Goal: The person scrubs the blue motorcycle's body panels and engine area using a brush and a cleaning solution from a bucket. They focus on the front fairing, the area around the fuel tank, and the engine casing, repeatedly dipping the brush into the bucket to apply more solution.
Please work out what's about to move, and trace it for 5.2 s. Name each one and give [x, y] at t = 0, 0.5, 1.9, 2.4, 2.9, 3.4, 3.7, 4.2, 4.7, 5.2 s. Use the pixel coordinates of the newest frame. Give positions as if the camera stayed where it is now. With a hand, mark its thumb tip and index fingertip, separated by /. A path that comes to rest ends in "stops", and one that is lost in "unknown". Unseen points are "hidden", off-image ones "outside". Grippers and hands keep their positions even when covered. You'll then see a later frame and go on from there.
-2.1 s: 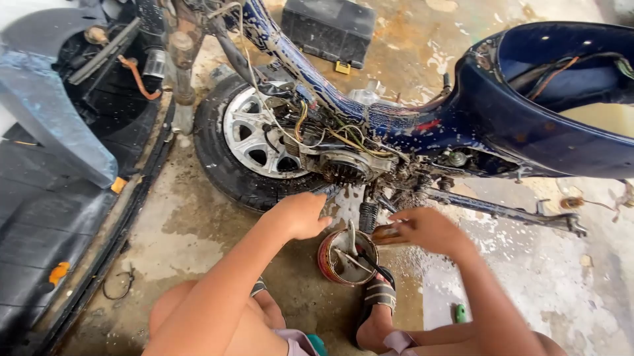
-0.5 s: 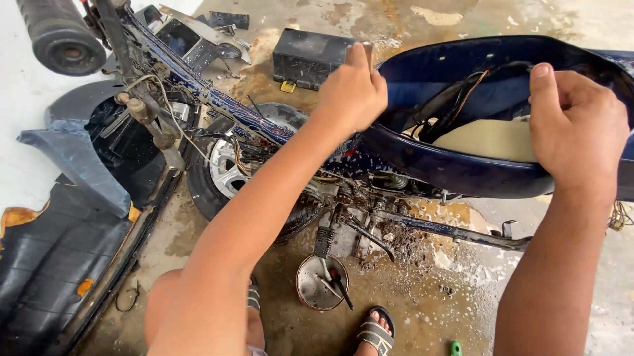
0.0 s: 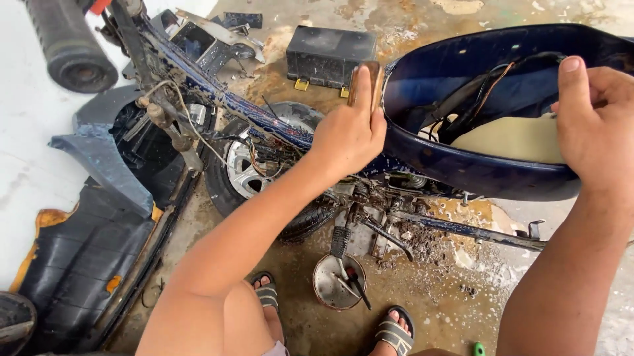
wooden scrub brush: [368, 87] [377, 57] [379, 77] [379, 74] [385, 55] [385, 57] [377, 69] [360, 98] [390, 48] [416, 27]
left hand: [380, 110]/[362, 67] [389, 70]/[377, 38] [386, 101]/[385, 58] [389, 95]/[391, 56] [394, 69]/[401, 40] [395, 62]/[402, 37] [386, 93]/[393, 55] [366, 114]/[366, 75] [405, 56]/[403, 32] [418, 35]/[423, 10]
right hand: [570, 57]/[557, 109] [571, 64]/[556, 103] [571, 69]/[573, 118] [569, 71]/[569, 124] [568, 69]/[573, 124] [569, 71]/[573, 117] [578, 65]/[563, 102] [570, 67]/[564, 103] [575, 69]/[568, 104] [584, 62]/[579, 124]

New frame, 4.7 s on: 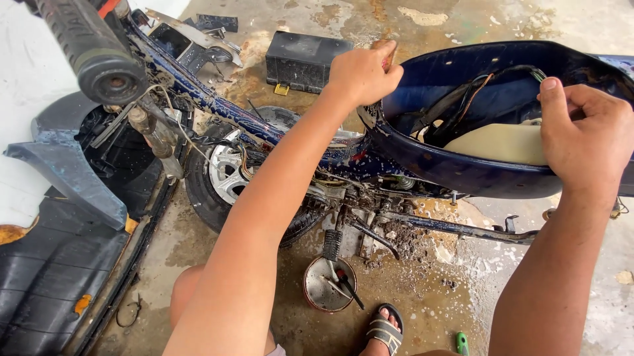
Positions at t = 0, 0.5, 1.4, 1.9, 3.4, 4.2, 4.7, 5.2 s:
wooden scrub brush: [383, 55] [406, 36] [363, 82] [389, 125] [521, 188] [534, 187] [462, 168] [439, 171]
left hand: [398, 63]/[394, 40] [409, 44]/[412, 21] [387, 97]/[364, 64] [427, 136]/[375, 101] [378, 189]/[402, 164] [363, 170]/[368, 135] [361, 162]/[365, 127] [350, 156]/[352, 123]
right hand: [550, 78]/[544, 109] [558, 73]/[554, 127] [545, 70]/[544, 109] [543, 61]/[551, 116] [491, 188]/[542, 168] [510, 181]/[575, 168] [440, 161]/[492, 147] [416, 173]/[448, 150]

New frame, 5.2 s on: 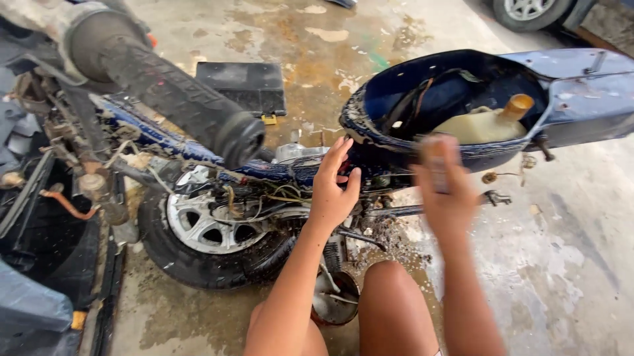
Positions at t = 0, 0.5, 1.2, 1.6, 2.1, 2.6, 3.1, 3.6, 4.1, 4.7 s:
wooden scrub brush: [437, 164] [456, 147] [441, 142] [428, 145] [414, 143] [384, 130] [389, 134] [440, 144] [464, 130] [555, 66]
left hand: [357, 170]/[352, 140] [346, 167]/[341, 138] [325, 165]/[315, 139] [316, 169]/[302, 142] [324, 171]/[311, 142] [326, 175]/[314, 146] [354, 146]/[346, 123] [374, 106]/[360, 97] [370, 111]/[358, 90] [360, 103]/[351, 92]
right hand: [414, 170]/[443, 146] [456, 173]/[435, 146] [435, 165]/[420, 132] [423, 171]/[412, 148] [414, 166]/[394, 139] [381, 153]/[365, 124] [385, 158]/[371, 130] [437, 170]/[428, 142] [468, 156]/[448, 123] [544, 89]/[544, 58]

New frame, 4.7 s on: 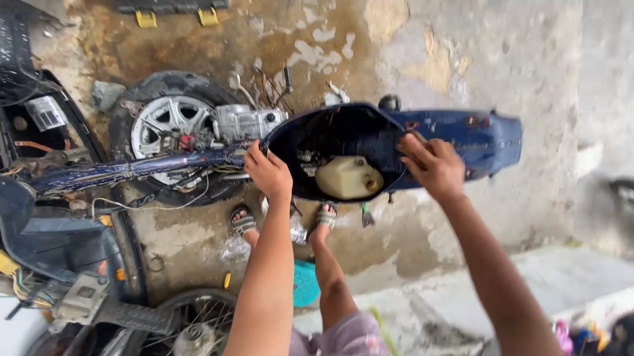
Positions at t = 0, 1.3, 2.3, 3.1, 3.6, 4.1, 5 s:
wooden scrub brush: [416, 144] [428, 159] [426, 162] [422, 166] [419, 159] [405, 133] [407, 174]
right hand: [403, 159]/[408, 140] [414, 166]/[419, 149] [409, 170]/[413, 153] [412, 180]/[409, 161] [407, 169]/[407, 152] [391, 145]/[389, 125] [400, 186]/[398, 168]

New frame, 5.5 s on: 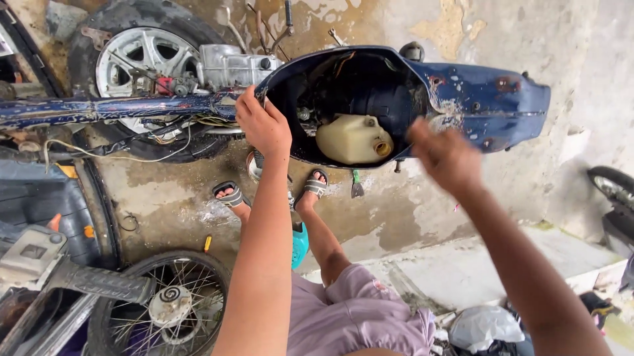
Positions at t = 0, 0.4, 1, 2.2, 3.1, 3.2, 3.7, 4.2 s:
wooden scrub brush: [424, 133] [413, 148] [445, 127] [301, 36] [269, 44] [297, 33] [296, 38] [347, 30]
left hand: [262, 99]/[252, 87] [263, 97]/[251, 85] [260, 94]/[248, 87] [246, 100]/[236, 89] stops
right hand: [413, 145]/[411, 128] [402, 162]/[406, 141] [435, 144]/[456, 108] [315, 48]/[297, 35] [272, 61]/[256, 55] [305, 46]/[285, 37] [304, 53]/[286, 42] [351, 42]/[333, 24]

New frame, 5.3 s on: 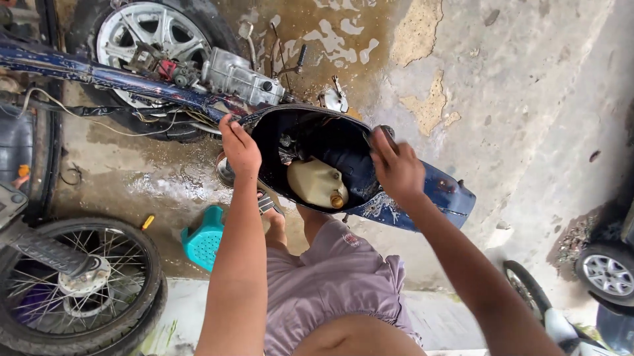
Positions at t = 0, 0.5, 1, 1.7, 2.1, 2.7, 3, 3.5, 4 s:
wooden scrub brush: [384, 140] [394, 185] [427, 225] [408, 210] [467, 221] [435, 199] [446, 207] [424, 191] [410, 199]
left hand: [232, 124]/[229, 115] [229, 217]/[210, 206] [173, 340]/[160, 343] [310, 297]/[295, 284] [300, 328]/[288, 324] [319, 344]/[304, 340] [310, 331]/[293, 322] [312, 346]/[299, 340] [310, 355]/[299, 350]
right hand: [373, 155]/[374, 130] [383, 198]/[387, 183] [429, 238]/[413, 220] [413, 218]/[397, 213] [461, 230]/[458, 219] [430, 204]/[432, 190] [442, 211]/[441, 198] [426, 195]/[420, 184] [421, 196]/[399, 188]

